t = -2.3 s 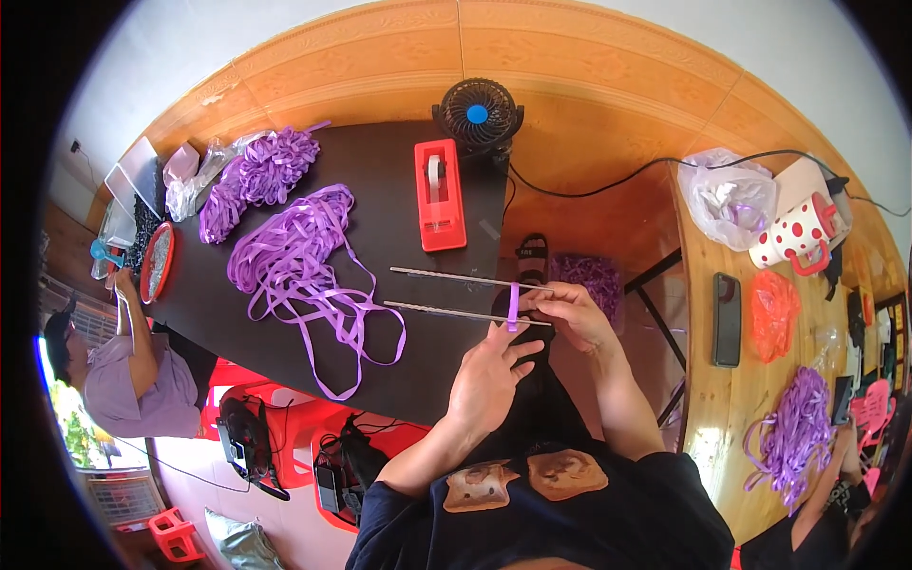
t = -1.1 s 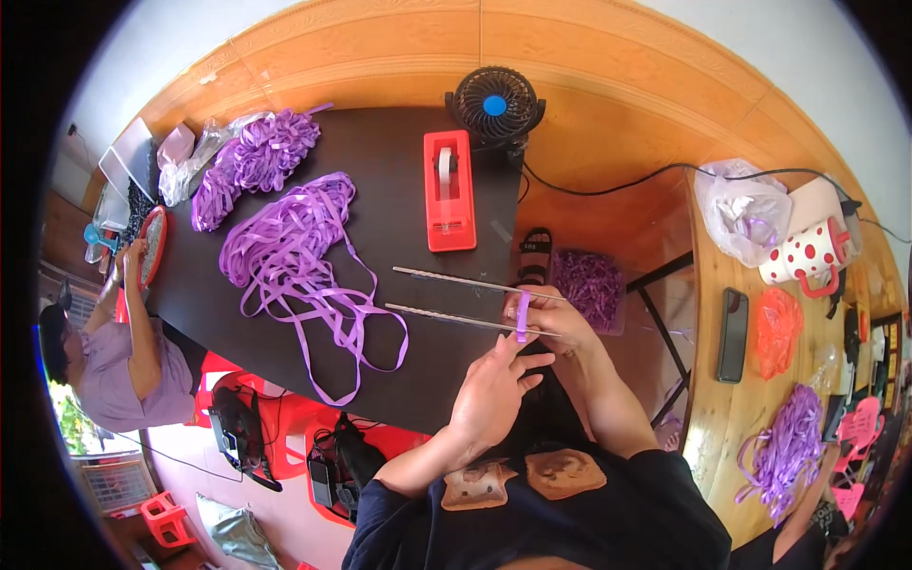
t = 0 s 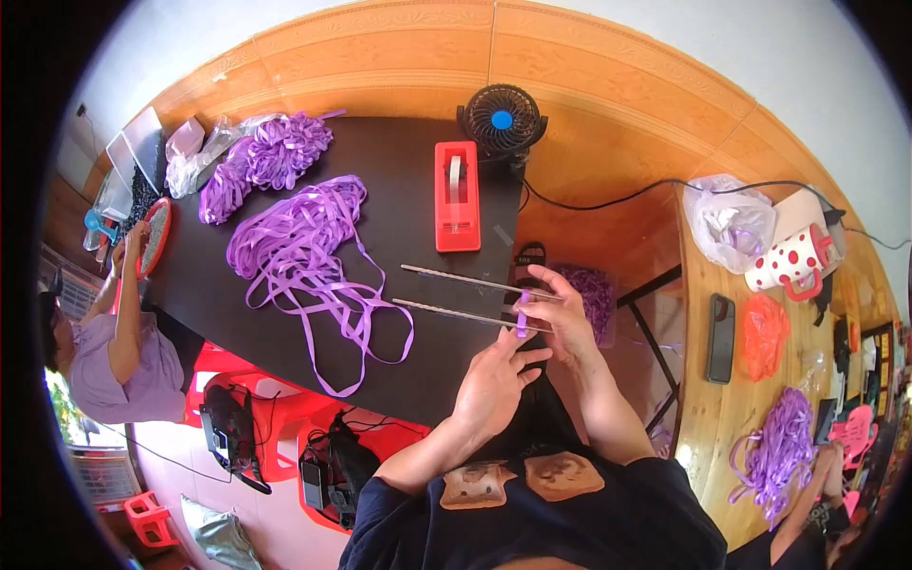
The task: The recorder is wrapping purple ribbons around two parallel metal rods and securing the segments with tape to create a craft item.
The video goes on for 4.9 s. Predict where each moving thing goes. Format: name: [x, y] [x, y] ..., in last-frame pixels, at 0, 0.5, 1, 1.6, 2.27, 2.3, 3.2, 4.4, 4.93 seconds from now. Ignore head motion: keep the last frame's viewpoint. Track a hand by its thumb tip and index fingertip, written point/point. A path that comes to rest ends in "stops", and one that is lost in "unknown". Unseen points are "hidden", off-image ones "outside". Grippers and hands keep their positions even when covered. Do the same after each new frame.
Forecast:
left hand: [498, 336]/[532, 326] [503, 338]/[529, 326] [490, 332]/[528, 327] [493, 331]/[524, 327] [501, 327]/[525, 322] [501, 327]/[525, 322] [497, 335]/[529, 327] [492, 333]/[530, 326] [541, 384]/[564, 371]
right hand: [527, 308]/[530, 271] [527, 304]/[516, 274] [555, 287]/[514, 272] [522, 322]/[540, 310] [514, 317]/[526, 298] [513, 315]/[525, 294] [530, 311]/[531, 310] [541, 312]/[511, 278] [530, 293]/[511, 273]

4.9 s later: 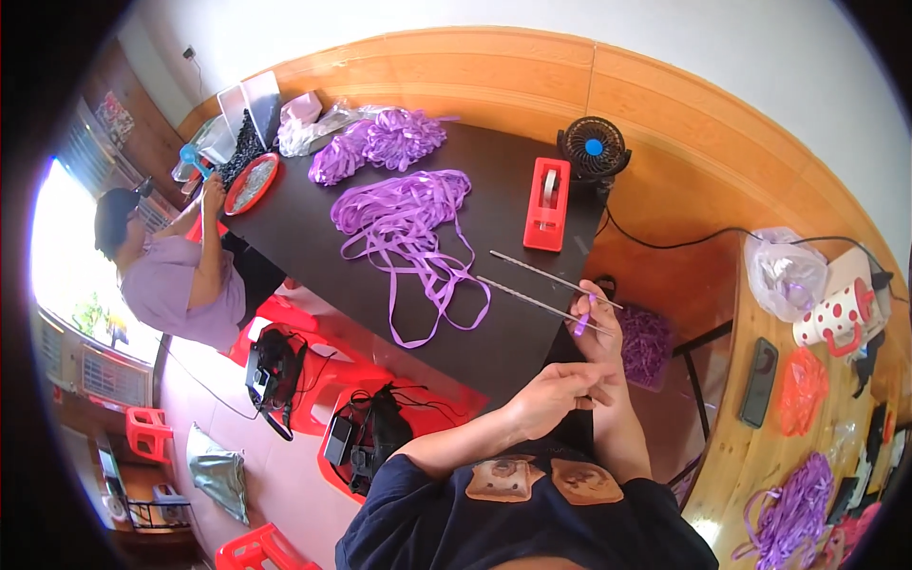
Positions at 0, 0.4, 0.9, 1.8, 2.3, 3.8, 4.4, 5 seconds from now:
purple ribbon, small coil: [583, 321] [627, 338] hidden hidden hidden hidden hidden hidden
purple ribbon loop: [483, 295] [483, 295] [507, 313] [626, 386] [632, 382] [598, 430] [581, 338] [582, 346]
left hand: [589, 375]/[612, 372] [492, 343]/[505, 331] [541, 362]/[544, 356] [472, 241]/[473, 228] [604, 411]/[616, 412] [565, 516]/[588, 509] [577, 328]/[586, 272] [581, 317]/[590, 287]
right hand: [596, 303]/[583, 283] [643, 325]/[633, 299] [617, 354]/[622, 336] [671, 395]/[654, 388] [672, 375]/[658, 372] [610, 359]/[608, 353] [590, 393]/[589, 387] [591, 399]/[590, 395]

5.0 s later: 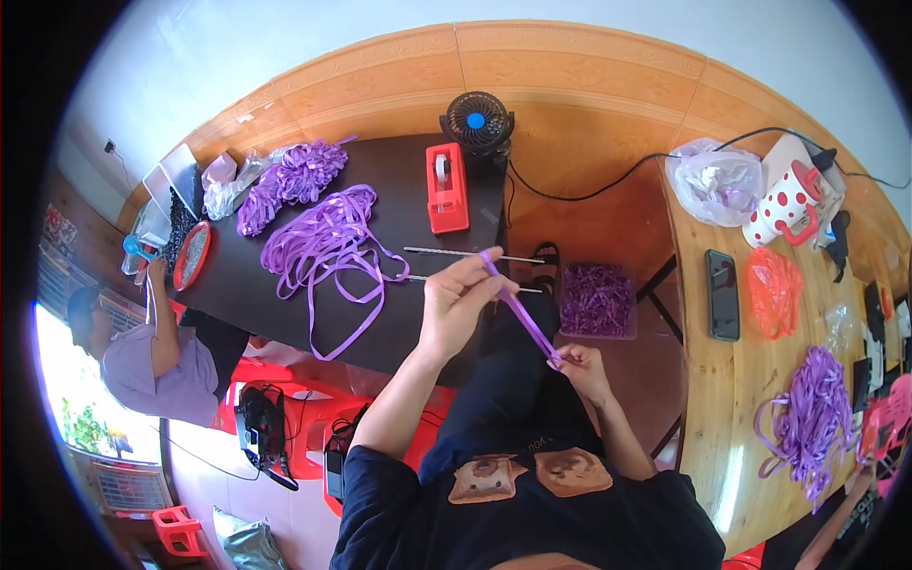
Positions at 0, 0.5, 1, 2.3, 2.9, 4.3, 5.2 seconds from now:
purple ribbon loop: [520, 312] [535, 359] [521, 373] [526, 373] [552, 348] [520, 322] [511, 346]
left hand: [497, 281]/[498, 250] [528, 367]/[547, 358] [510, 372]/[524, 371] [516, 375]/[516, 367] [549, 355]/[555, 355] [516, 386]/[524, 384] [503, 407]/[510, 403]
right hand: [555, 364]/[552, 359] [538, 354]/[527, 325] [537, 371]/[523, 359] [534, 373]/[530, 358] [568, 304]/[563, 291] [510, 344]/[511, 339] [499, 432]/[500, 436]

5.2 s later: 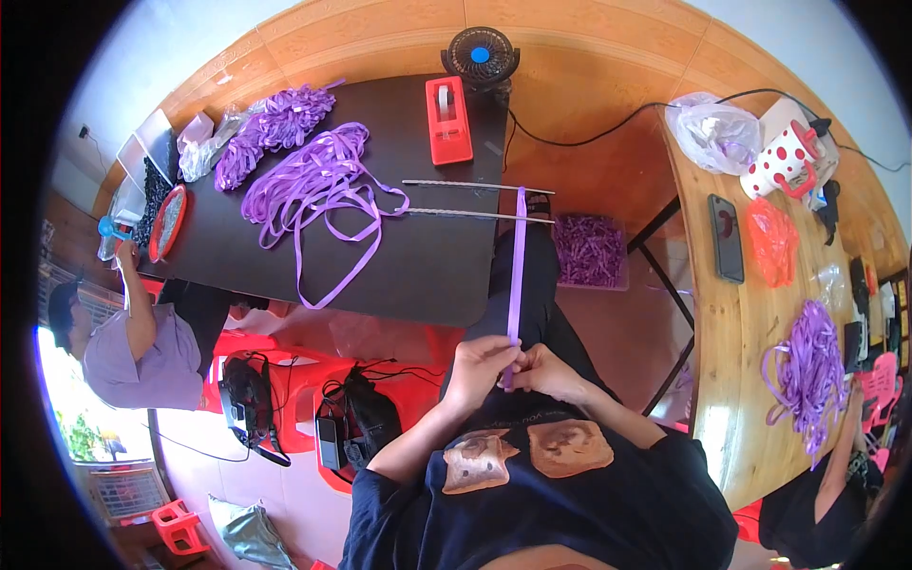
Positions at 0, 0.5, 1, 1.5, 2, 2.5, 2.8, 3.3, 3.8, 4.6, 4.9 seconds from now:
purple ribbon loop: [517, 285] [517, 285] [518, 276] [517, 279] [519, 285] [515, 290] [517, 283] [520, 281] [530, 170] [525, 225] [523, 247]
left hand: [512, 351]/[519, 346] [515, 336]/[511, 325] [512, 334]/[513, 331] [512, 340]/[510, 335] [511, 367]/[510, 371] [509, 382]/[505, 386] [509, 387]/[504, 391] [508, 394]/[512, 384] [535, 281]/[533, 265] [528, 236]/[538, 237] [522, 301]/[531, 301]
right hand: [507, 380]/[507, 384] [506, 387]/[506, 388] [533, 349]/[534, 341] [527, 294]/[519, 284] [526, 305]/[517, 291] [521, 299]/[515, 290] [519, 306]/[516, 301] [519, 310]/[517, 300] [535, 140]/[532, 146] [531, 241]/[531, 249] [550, 269]/[550, 265]

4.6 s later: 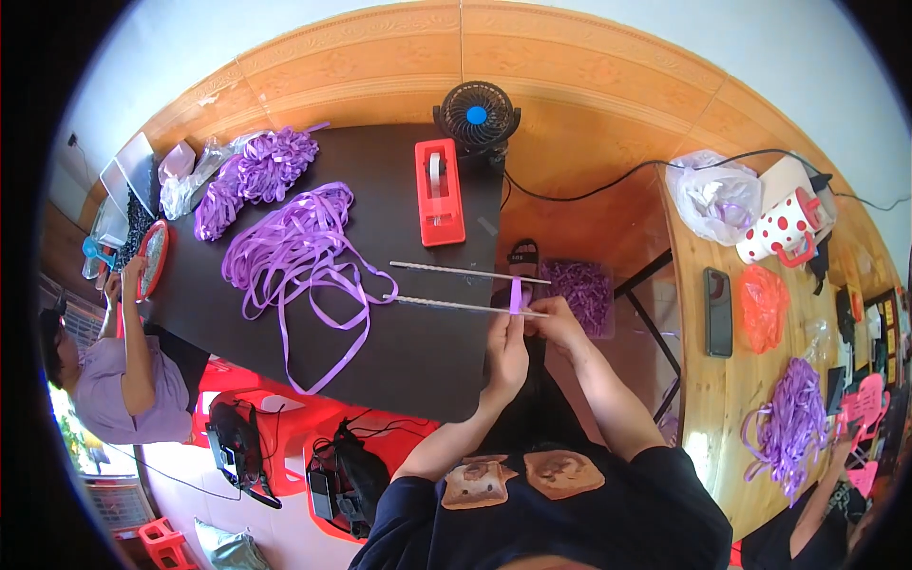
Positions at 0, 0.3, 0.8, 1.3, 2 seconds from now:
purple ribbon loop: [516, 298] [514, 324] [514, 337] stops
left hand: [519, 315]/[530, 314] [512, 380]/[521, 378] [503, 396]/[515, 394] [504, 403]/[509, 405] [497, 402]/[507, 390]
right hand: [521, 311]/[521, 319] [541, 347]/[541, 342] [522, 382]/[516, 368] [518, 389]/[508, 379] [516, 399]/[509, 395]

